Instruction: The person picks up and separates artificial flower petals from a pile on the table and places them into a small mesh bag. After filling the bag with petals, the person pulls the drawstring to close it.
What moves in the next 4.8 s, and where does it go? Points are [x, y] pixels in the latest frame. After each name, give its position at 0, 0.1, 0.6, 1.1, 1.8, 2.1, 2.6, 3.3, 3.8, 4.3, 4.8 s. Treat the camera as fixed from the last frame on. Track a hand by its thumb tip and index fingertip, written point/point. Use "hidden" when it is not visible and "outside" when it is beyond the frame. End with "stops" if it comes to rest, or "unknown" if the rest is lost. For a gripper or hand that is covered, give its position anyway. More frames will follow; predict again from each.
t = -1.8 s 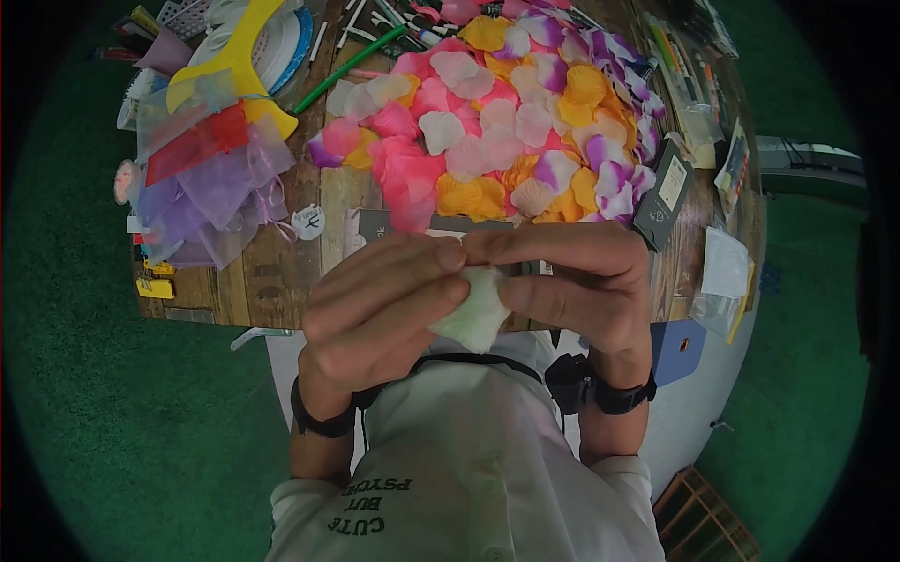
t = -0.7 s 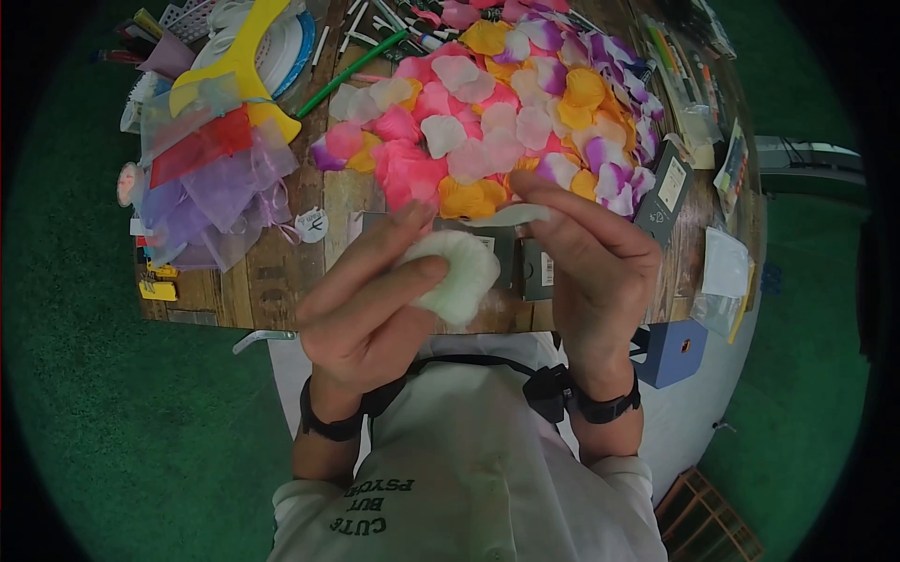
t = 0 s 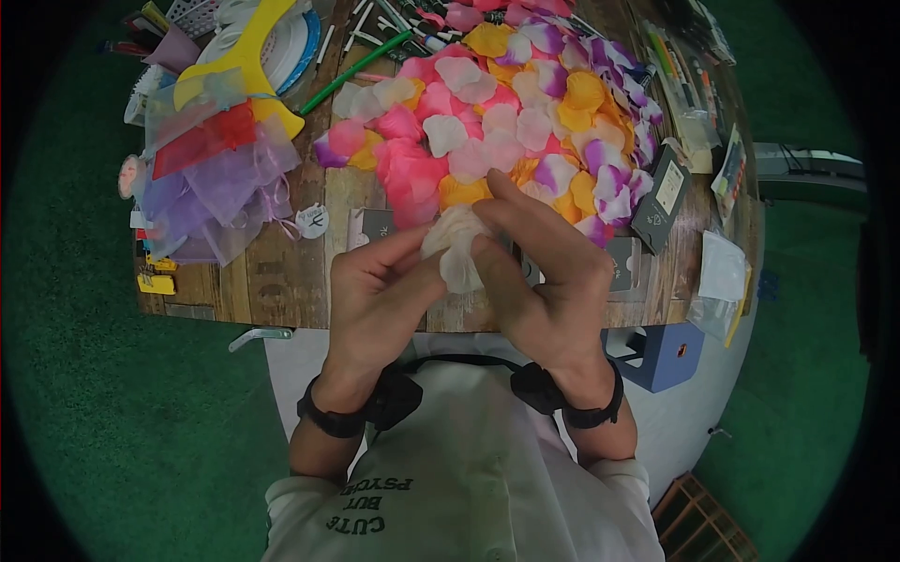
stack of white fabric petals: [456, 242] [460, 245] [455, 245] [390, 217] [365, 212] [361, 186] [379, 170] [397, 187] [359, 189] stops
white fabric petal: [394, 93] [394, 93] [394, 93] [394, 93] [413, 82] [422, 78] [395, 189] hidden hidden hidden hidden
left hand: [451, 263]/[453, 220] [452, 265]/[454, 222] [453, 260]/[457, 229] [380, 229]/[389, 210] [353, 223]/[365, 205] [350, 200]/[359, 187] [382, 184]/[392, 167] [393, 200]/[406, 182] [347, 203]/[358, 189] [345, 204]/[359, 189] [344, 207]/[353, 196]
right hand: [492, 244]/[488, 202] [490, 247]/[488, 199] [488, 243]/[484, 204] [430, 132]/[439, 104] [392, 81]/[371, 69] [439, 66]/[430, 58] [414, 176]/[411, 157] [422, 184]/[419, 139] [374, 98]/[384, 75] [378, 83]/[372, 69] [369, 90]/[366, 75]

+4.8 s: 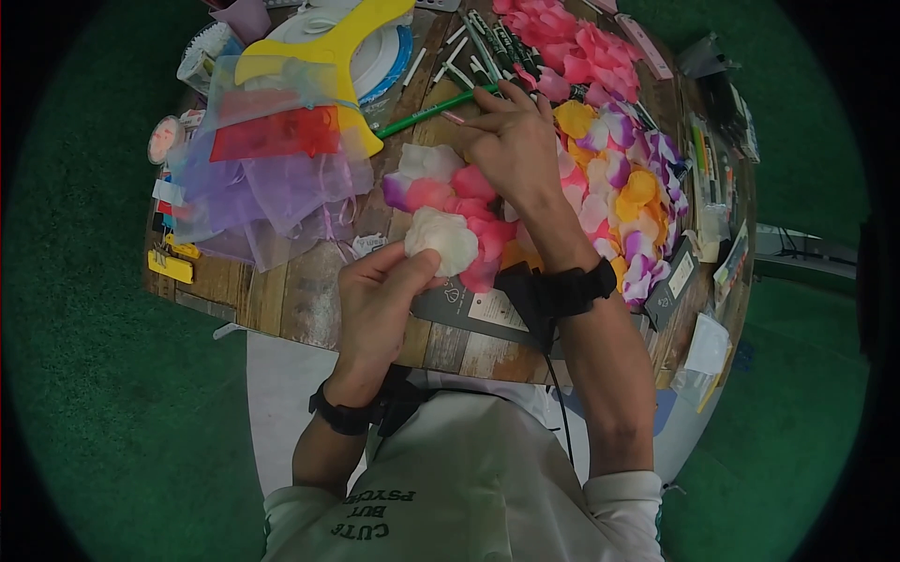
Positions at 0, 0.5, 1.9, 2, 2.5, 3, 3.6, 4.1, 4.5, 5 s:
stack of white fabric petals: [442, 242] [439, 240] [538, 289] [560, 298] [565, 266] [576, 274] [549, 250] [566, 327] [577, 320] [574, 310]
white fabric petal: [442, 163] [434, 154] [603, 218] [592, 232] [581, 236] [599, 243] [626, 253] [597, 286] [599, 283] [601, 277]
left hand: [431, 256]/[436, 244] [429, 252]/[437, 238] [524, 295]/[530, 269] [546, 299]/[552, 270] [543, 282]/[552, 249] [552, 284]/[572, 262] [534, 261]/[541, 251] [541, 325]/[564, 301] [548, 328]/[568, 303] [559, 323]/[571, 287]
right hand: [462, 137]/[459, 119] [456, 145]/[448, 121] [616, 200]/[612, 169] [608, 210]/[604, 175] [609, 227]/[605, 193] [581, 273]/[591, 247] [633, 279]/[623, 257] [615, 297]/[615, 287] [605, 312]/[607, 296] [604, 296]/[598, 262]

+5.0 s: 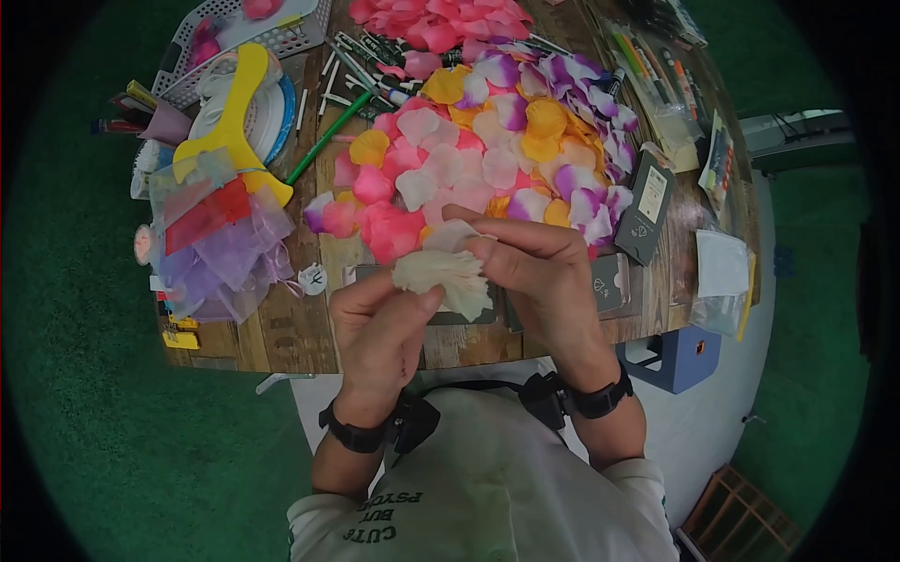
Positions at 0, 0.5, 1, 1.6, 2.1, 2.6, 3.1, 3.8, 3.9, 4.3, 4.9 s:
stack of white fabric petals: [443, 280] [448, 265] [445, 271] [455, 281] [447, 279] [414, 263] [399, 257] [395, 224] [401, 226] [424, 239] [436, 255]
white fabric petal: [451, 236] [514, 223] [455, 278] [463, 296] hidden hidden hidden hidden hidden hidden hidden
white fabric petal: [446, 164] [446, 164] [446, 164] [446, 164] [446, 164] [446, 164] [434, 187] [412, 231] [422, 242] [432, 258] hidden
left hand: [425, 298]/[433, 257] [428, 277]/[442, 255] [443, 282]/[448, 258] [444, 293]/[453, 271] [441, 289]/[441, 248] [405, 270]/[408, 247] [388, 263]/[394, 254] [391, 242]/[397, 221] [396, 243]/[400, 216] [413, 255]/[413, 226] [434, 268]/[424, 227]
right hand: [476, 253]/[461, 220] [538, 231]/[517, 203] [476, 279]/[469, 258] [474, 283]/[465, 253] [468, 277]/[459, 254] [447, 241]/[442, 216] [450, 150]/[447, 139] [444, 230]/[435, 203] [444, 237]/[441, 211] [430, 244]/[443, 182] [448, 253]/[451, 226]

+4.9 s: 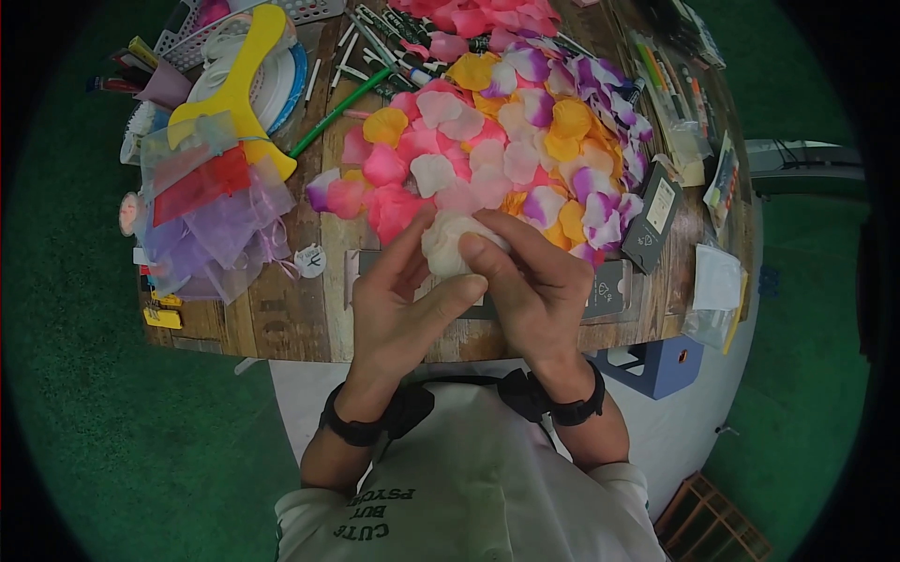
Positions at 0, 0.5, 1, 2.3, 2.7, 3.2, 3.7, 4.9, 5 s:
stack of white fabric petals: [460, 247] [437, 262] [382, 243] [416, 224] [418, 224] [416, 219] [449, 236] [416, 230] [407, 231]
white fabric petal: [432, 174] [432, 174] [427, 170] [460, 232] [444, 227] [485, 234] [457, 246] hidden hidden
left hand: [461, 262]/[446, 216] [421, 269]/[433, 244] [365, 252]/[379, 236] [410, 233]/[418, 217] [413, 234]/[416, 214] [413, 228]/[416, 210] [439, 247]/[448, 225] [406, 233]/[419, 217] [395, 234]/[409, 218]
right hand: [474, 247]/[477, 218] [461, 270]/[461, 241] [438, 177]/[420, 158] [477, 225]/[465, 206] [458, 235]/[458, 203] [504, 230]/[495, 211] [469, 240]/[474, 211] [479, 189]/[479, 170] [481, 143]/[482, 128]

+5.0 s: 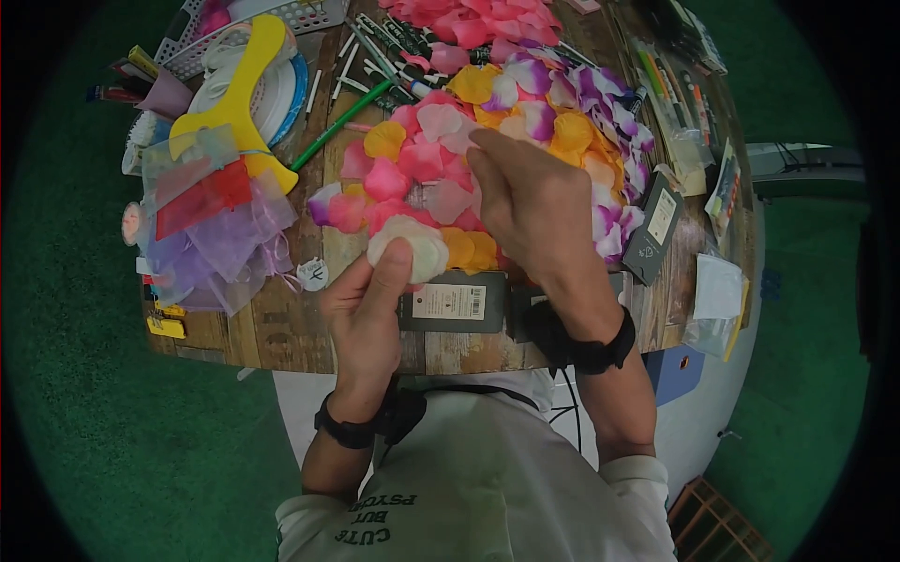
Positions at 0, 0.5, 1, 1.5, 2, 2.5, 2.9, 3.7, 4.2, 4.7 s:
stack of white fabric petals: [408, 249] [404, 258] [395, 233] [424, 250] [451, 259] [469, 279] [493, 289] [473, 313] [380, 265] [401, 252]
translucent white fabric petal: [440, 121] [442, 165] [443, 230] [440, 262] hidden hidden hidden hidden hidden hidden
translucent pale fabric petal: [447, 201] [447, 201] [447, 201] [447, 201] [447, 201] [447, 201] [447, 201] [447, 201] [447, 201] [472, 248]
left hand: [396, 253]/[409, 235] [391, 262]/[405, 244] [388, 234]/[402, 220] [418, 261]/[436, 236] [433, 282]/[447, 247] [463, 298]/[467, 262] [485, 309]/[474, 267] [467, 327]/[473, 296] [368, 279]/[374, 258] [390, 267]/[398, 251]
right hand: [481, 161]/[482, 145] [424, 123]/[419, 115] [463, 214]/[452, 189] [453, 256]/[454, 233] [467, 258]/[470, 232] [493, 281]/[492, 252] [516, 305]/[509, 273] [496, 320]/[491, 300] [437, 251]/[452, 214] [494, 253]/[493, 238]

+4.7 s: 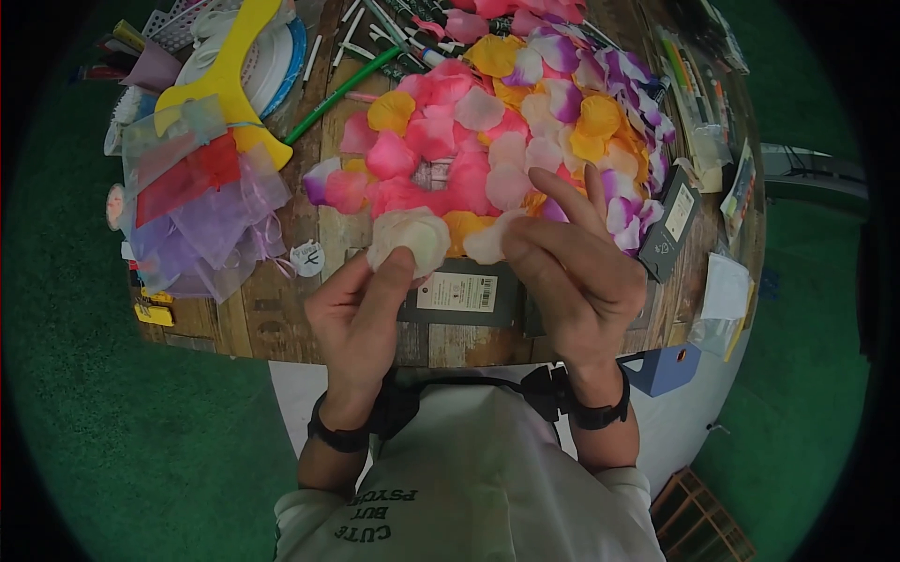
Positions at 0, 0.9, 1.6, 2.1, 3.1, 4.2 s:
stack of white fabric petals: [409, 240] [484, 270] [476, 266] [459, 263] [503, 303] [498, 274]
translucent pale fabric petal: [491, 239] [485, 286] hidden hidden hidden hidden
translucent pale fabric petal: [508, 185] [508, 185] [508, 185] [506, 173] [507, 261] [501, 290]
left hand: [397, 258]/[406, 238] [467, 281]/[479, 266] [466, 278]/[473, 258] [448, 276]/[455, 255] [491, 314]/[493, 270] [481, 288]/[494, 262]
right hand: [519, 248]/[519, 232] [510, 275]/[517, 229] [521, 251]/[530, 219] [533, 177]/[532, 167] [537, 279]/[513, 243] [521, 280]/[523, 236]

